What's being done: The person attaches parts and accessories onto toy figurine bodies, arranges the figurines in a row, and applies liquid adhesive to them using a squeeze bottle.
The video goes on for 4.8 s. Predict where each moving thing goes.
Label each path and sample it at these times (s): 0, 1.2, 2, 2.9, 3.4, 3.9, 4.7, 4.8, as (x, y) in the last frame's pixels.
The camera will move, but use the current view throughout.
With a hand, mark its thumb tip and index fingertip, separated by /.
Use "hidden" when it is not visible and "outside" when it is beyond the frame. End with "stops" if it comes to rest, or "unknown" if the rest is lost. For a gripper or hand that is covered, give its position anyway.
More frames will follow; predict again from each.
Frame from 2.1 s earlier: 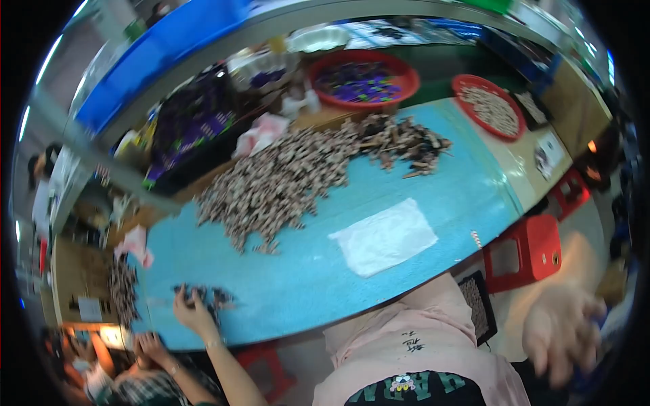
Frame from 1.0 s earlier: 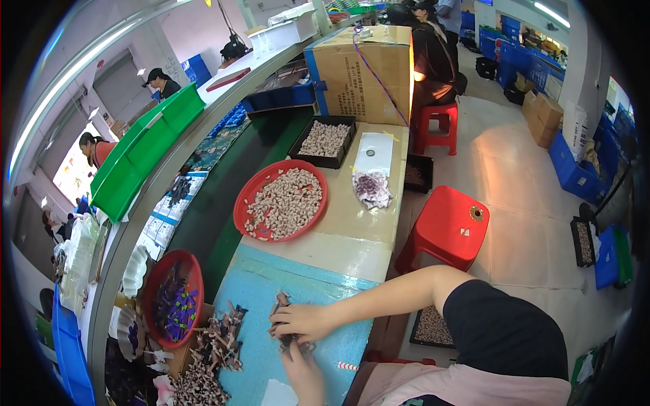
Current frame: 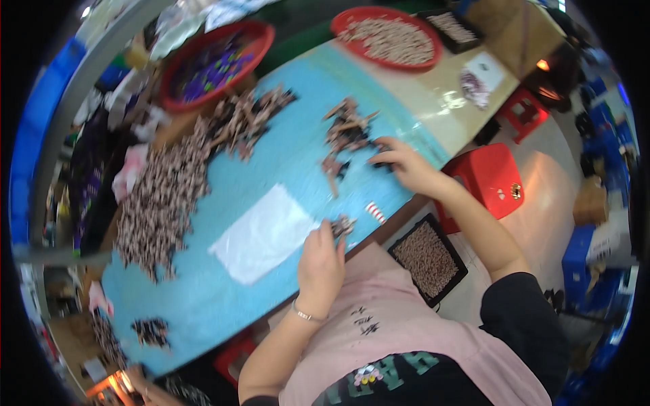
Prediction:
headless toy figurine with sword: hidden hidden hidden (273, 163) (238, 325) (245, 308) stops
headless toy figurine with sword: (341, 227) (265, 296) (254, 294) stops
headless toy figurine with sword: (384, 157) (274, 286) hidden (269, 283) stops
headless toy figurine with sword: hidden hidden hidden (343, 194) (253, 272) (256, 269) (274, 269) (277, 266)
headless toy figurine with sword: hidden hidden hidden (306, 178) (306, 178) (306, 178) (304, 262) (302, 255)
left hand: (341, 245)/(327, 221) (279, 306)/(253, 286) (306, 232)/(301, 209) (279, 179)/(270, 166) (242, 326)/(238, 317) (251, 313)/(239, 298) (299, 287)/(285, 263) (299, 289)/(284, 265)
right hand: (395, 167)/(370, 159) (297, 295)/(265, 277) (333, 200)/(323, 183) (359, 212)/(349, 184) (306, 279)/(279, 264) (305, 273)/(282, 257) (322, 270)/(298, 252) (319, 255)/(303, 239)

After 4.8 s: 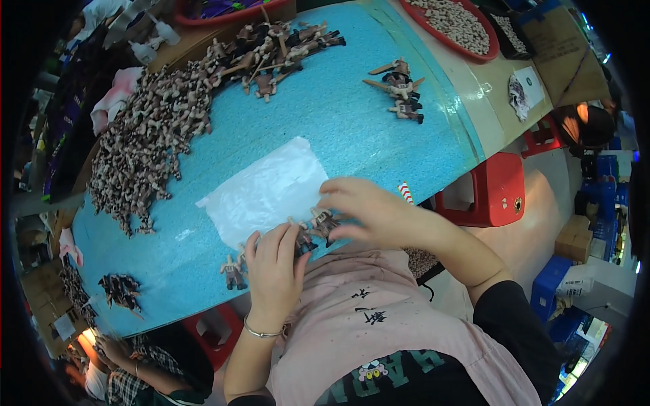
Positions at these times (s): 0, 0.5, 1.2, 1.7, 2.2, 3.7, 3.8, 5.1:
white squeeze glue bottle: (165, 30) (165, 30) (165, 30) (165, 30) (165, 30) (165, 30) (165, 30) (242, 45)
headless toy figurine with sword: (406, 109) (415, 106) (395, 160) (355, 215) (357, 205) (347, 206) stops
headless toy figurine with sword: hidden hidden (394, 128) (360, 165) (360, 165) (381, 102) (366, 87) hidden
left hand: (304, 258)/(296, 228) (317, 258)/(301, 223) (329, 244)/(320, 210) (331, 244)/(323, 210) unknown
right hand: (341, 225)/(327, 202) (411, 134)/(404, 108) (406, 175)/(382, 145) (359, 219)/(345, 199) (373, 211)/(353, 195) (379, 126)/(370, 99) (366, 100)/(358, 76) (238, 56)/(246, 49)

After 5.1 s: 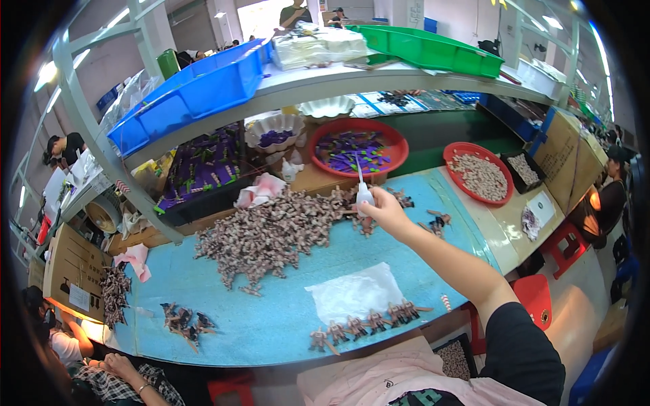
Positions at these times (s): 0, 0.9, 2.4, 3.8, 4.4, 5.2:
white squeeze glue bottle: (365, 197) (355, 328) (348, 330) (370, 322) (390, 317) (398, 314)
right hand: (359, 203)/(362, 199) (370, 332)/(376, 322) (355, 340)/(358, 329) (373, 330)/(376, 323) (392, 325)/(396, 316) (396, 322)/(399, 317)

